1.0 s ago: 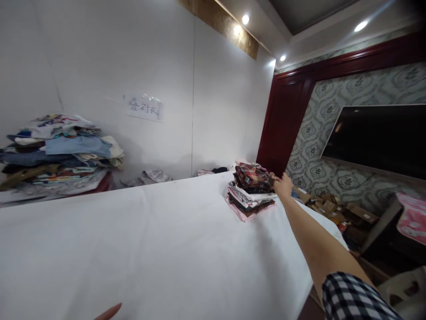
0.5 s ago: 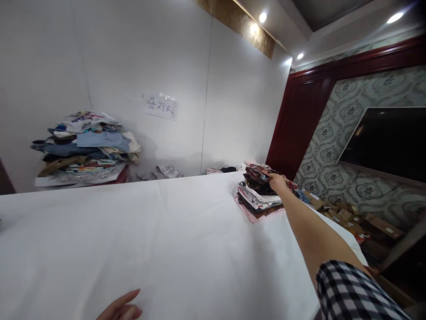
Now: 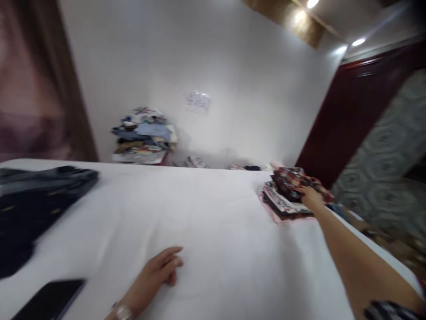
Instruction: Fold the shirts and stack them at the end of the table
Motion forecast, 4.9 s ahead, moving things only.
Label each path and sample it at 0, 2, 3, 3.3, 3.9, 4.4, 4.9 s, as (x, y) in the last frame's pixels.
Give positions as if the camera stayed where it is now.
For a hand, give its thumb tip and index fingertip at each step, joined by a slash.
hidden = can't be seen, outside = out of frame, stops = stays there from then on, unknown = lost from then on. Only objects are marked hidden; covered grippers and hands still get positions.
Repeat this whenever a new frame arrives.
navy dotted shirt: (23, 218) (165, 266) (200, 263) (231, 234) (224, 245) (195, 238) (199, 236)
left hand: (179, 258)/(182, 252) (212, 318)/(213, 296) (211, 210)/(211, 203) (252, 257)/(251, 232) (183, 249)/(171, 247) (128, 230)/(118, 224) (162, 253)/(164, 243)
right hand: (303, 195)/(296, 189) (210, 233)/(205, 223) (209, 242)/(213, 214) (246, 212)/(238, 209) (250, 213)/(245, 213) (245, 214)/(242, 212) (250, 217)/(252, 214)

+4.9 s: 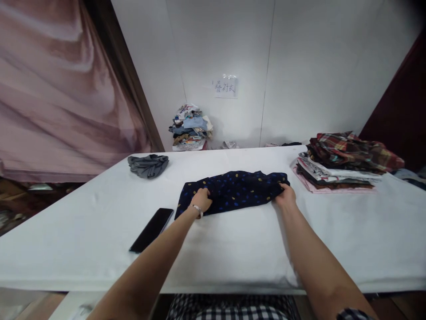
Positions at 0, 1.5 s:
navy dotted shirt: (232, 191) (215, 192)
left hand: (210, 201)/(210, 196) (163, 181)/(162, 178)

